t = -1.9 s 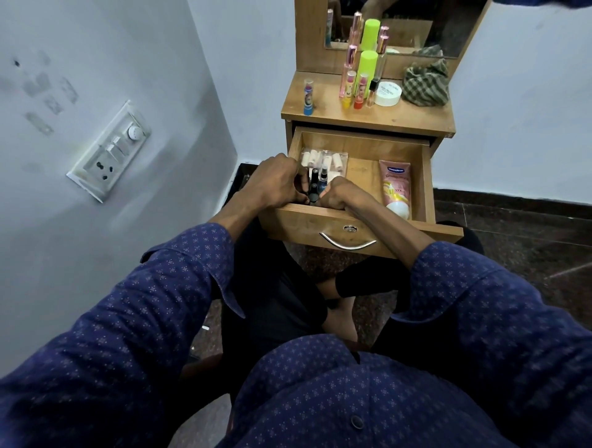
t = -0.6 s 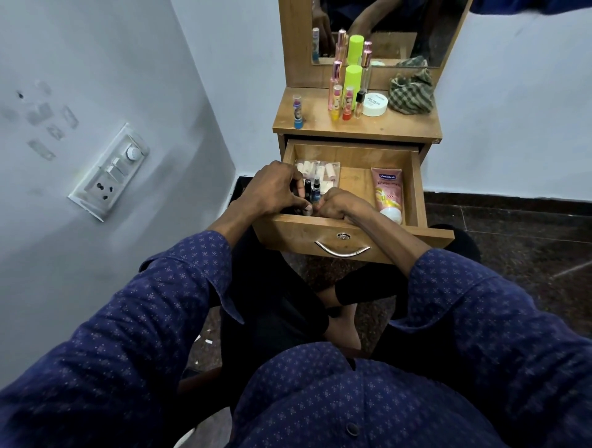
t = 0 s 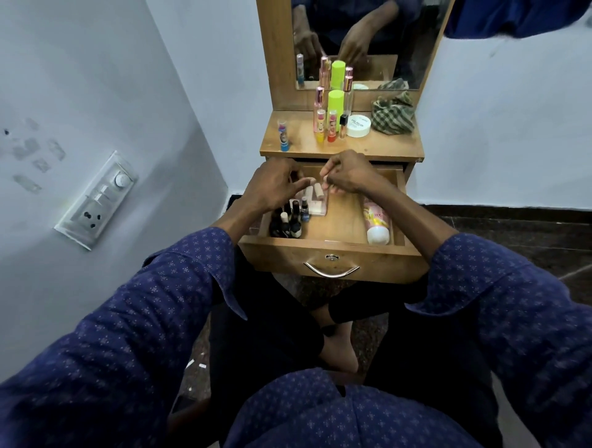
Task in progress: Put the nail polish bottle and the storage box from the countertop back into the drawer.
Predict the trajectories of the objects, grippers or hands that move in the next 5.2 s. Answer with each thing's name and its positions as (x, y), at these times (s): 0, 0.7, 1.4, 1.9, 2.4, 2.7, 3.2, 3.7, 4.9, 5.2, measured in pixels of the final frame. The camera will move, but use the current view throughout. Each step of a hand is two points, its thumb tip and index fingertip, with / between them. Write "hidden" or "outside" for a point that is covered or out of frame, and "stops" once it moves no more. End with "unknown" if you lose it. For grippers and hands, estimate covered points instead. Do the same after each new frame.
yellow lip balm tube: (320, 127) (320, 143) (321, 159) (308, 228) hidden hidden hidden (274, 233) stops
red lip balm tube: (332, 127) (332, 128) (328, 163) (321, 229) (288, 233) (282, 233) stops
blue lip balm tube: (283, 136) (283, 136) (283, 136) (283, 136) (283, 136) (283, 136) (283, 136) (284, 139) (318, 180) (318, 218)
small black-capped vial: (343, 127) (343, 127) (343, 127) (343, 127) (343, 127) (343, 127) (343, 127) (343, 127) (336, 157) (330, 205)
left hand: (314, 181)/(300, 187) (325, 121)/(325, 101) (317, 153)/(324, 147) (306, 220)/(309, 208) (277, 239)/(285, 226) (274, 238)/(276, 231) (281, 234)/(278, 226) (288, 154)/(275, 146) (319, 167)/(317, 161) (315, 215)/(316, 202)
right hand: (328, 177)/(324, 177) (335, 118)/(336, 99) (329, 155)/(335, 153) (324, 224)/(328, 220) (290, 238)/(292, 235) (288, 234)/(286, 237) (290, 230)/(288, 235) (318, 186)/(314, 188) (337, 150)/(342, 148) (331, 200)/(336, 199)

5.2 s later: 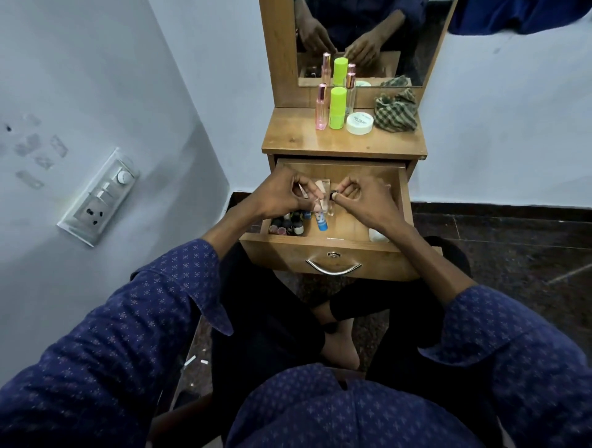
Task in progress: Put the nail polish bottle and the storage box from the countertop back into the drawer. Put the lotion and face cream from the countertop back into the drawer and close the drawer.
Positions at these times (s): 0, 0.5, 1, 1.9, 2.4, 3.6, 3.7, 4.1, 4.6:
blue lip balm tube: (320, 215) (297, 224) (298, 231) (293, 231) stops
small black-capped vial: (332, 202) (313, 230) (305, 232) hidden hidden hidden hidden hidden hidden
pink perfume bottle: (321, 109) (321, 109) (321, 109) (321, 109) (321, 109) (321, 105) (320, 107) (321, 126) (341, 187)
lime green bottle: (338, 108) (338, 108) (338, 108) (338, 108) (338, 108) (339, 105) (338, 107) (343, 125) (360, 191)
left hand: (317, 211)/(319, 199) (294, 231)/(300, 222) (290, 234)/(299, 230) (301, 237)/(304, 231) (317, 192)/(311, 194) (329, 99)/(320, 103) (326, 101)/(318, 106) (324, 128)/(317, 123) (344, 190)/(335, 185)
right hand: (334, 197)/(338, 196) (315, 234)/(318, 230) (308, 234)/(308, 229) (311, 235)/(307, 240) (335, 180)/(330, 184) (334, 98)/(342, 83) (334, 99)/(342, 84) (342, 115)/(347, 104) (359, 186)/(363, 175)

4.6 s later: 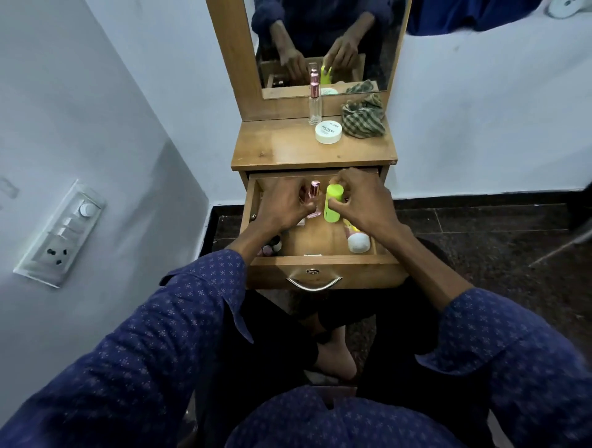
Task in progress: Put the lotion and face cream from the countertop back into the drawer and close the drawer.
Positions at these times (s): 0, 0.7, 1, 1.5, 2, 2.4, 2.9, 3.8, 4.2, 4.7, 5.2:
pink perfume bottle: (314, 200) (313, 211) (312, 206) (312, 206) (312, 206) (312, 206) (312, 206) (312, 206) (312, 206) (309, 213) (310, 217)
clear perfume bottle with pink cap: (315, 104) (315, 104) (315, 104) (314, 104) (310, 105) (292, 120) (297, 216) (283, 230) stops
left hand: (317, 203)/(308, 199) (319, 207)/(307, 199) (315, 140)/(290, 165) (309, 115)/(301, 107) (302, 120)/(307, 106) (273, 145)/(281, 123) (263, 210)/(273, 203) (270, 212)/(275, 209) (271, 212)/(276, 210) (268, 212)/(273, 211) (266, 214)/(273, 213)
right hand: (331, 199)/(334, 187) (328, 201)/(335, 193) (334, 155)/(338, 156) (321, 110)/(328, 105) (307, 107)/(317, 101) (287, 126)/(293, 118) (301, 227)/(296, 218) (296, 246)/(293, 227) (302, 233)/(299, 228) (322, 206)/(320, 203) (313, 212)/(314, 202)

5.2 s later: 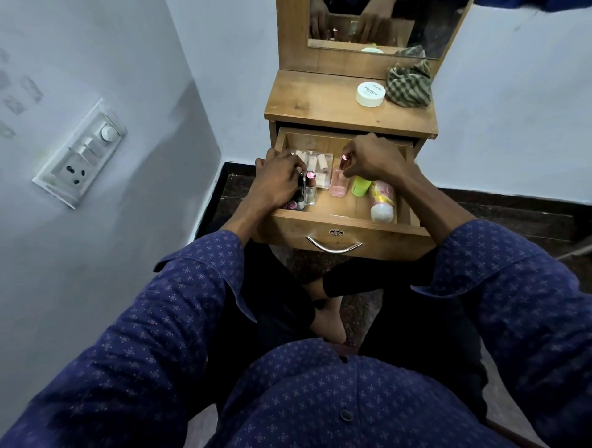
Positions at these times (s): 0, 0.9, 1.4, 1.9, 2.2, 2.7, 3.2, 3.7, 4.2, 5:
pink perfume bottle: (339, 179) (330, 194) (335, 196) (330, 198) (335, 195) (339, 195) (328, 197) (320, 198) (311, 198) (310, 198)
right hand: (344, 174)/(345, 164) (342, 189)/(330, 183) (330, 193)/(354, 195) (335, 202)/(338, 192) (338, 196)/(348, 191) (347, 205)/(346, 178) (340, 210)/(329, 192) (321, 213)/(323, 191) (318, 212)/(320, 202) (319, 212)/(323, 209)

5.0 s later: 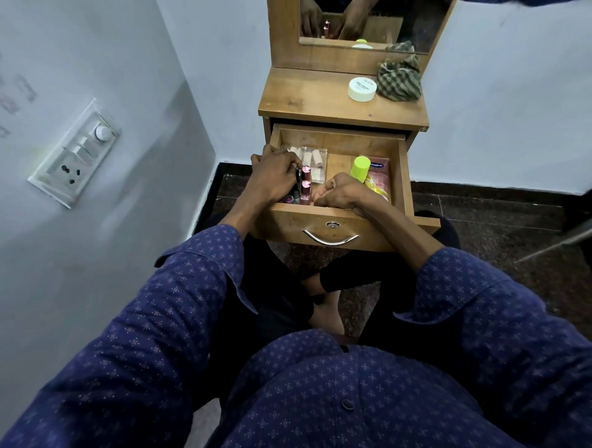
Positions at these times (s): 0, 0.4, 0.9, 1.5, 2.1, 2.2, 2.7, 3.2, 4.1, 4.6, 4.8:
lime green bottle: (360, 169) (360, 169) (355, 176) (335, 182) (332, 187) (330, 188) (329, 189) (321, 190) (325, 185) stops
left hand: (291, 164)/(296, 166) (292, 164)/(297, 165) (291, 165)/(299, 165) (291, 166)/(297, 166) (290, 166)/(298, 164) (290, 166)/(298, 164) (290, 166)/(297, 165) (291, 165)/(297, 165) (335, 97)/(330, 92) (353, 88)/(359, 86) (360, 100)/(350, 89)
right hand: (315, 206)/(319, 203) (346, 160)/(351, 156) (353, 170)/(364, 164) (335, 183)/(333, 168) (322, 177)/(346, 170) (319, 175)/(348, 175) (327, 191)/(326, 173) (320, 194)/(322, 178) (378, 99)/(372, 94) (373, 98)/(372, 93) (373, 99)/(378, 87)

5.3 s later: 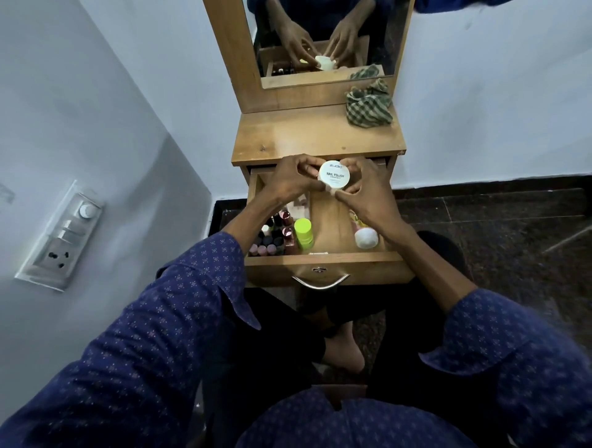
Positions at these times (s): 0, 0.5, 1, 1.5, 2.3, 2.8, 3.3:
wooden drawer: (325, 231) (325, 231) (325, 231) (325, 231) (323, 230) (319, 192) (319, 177)
round white jar: (333, 176) (328, 198) (326, 198) (322, 201) (322, 201) hidden hidden
left hand: (323, 192)/(321, 168) (306, 197)/(318, 199) (313, 199)/(308, 205) (317, 210)/(320, 193) (324, 255)/(313, 187) (328, 194)/(302, 139) (322, 156)/(298, 117)
right hand: (333, 193)/(343, 169) (337, 205)/(337, 193) (339, 203)/(332, 197) (335, 193)/(329, 186) (336, 257)/(336, 195) (332, 195)/(329, 143) (333, 160)/(320, 117)

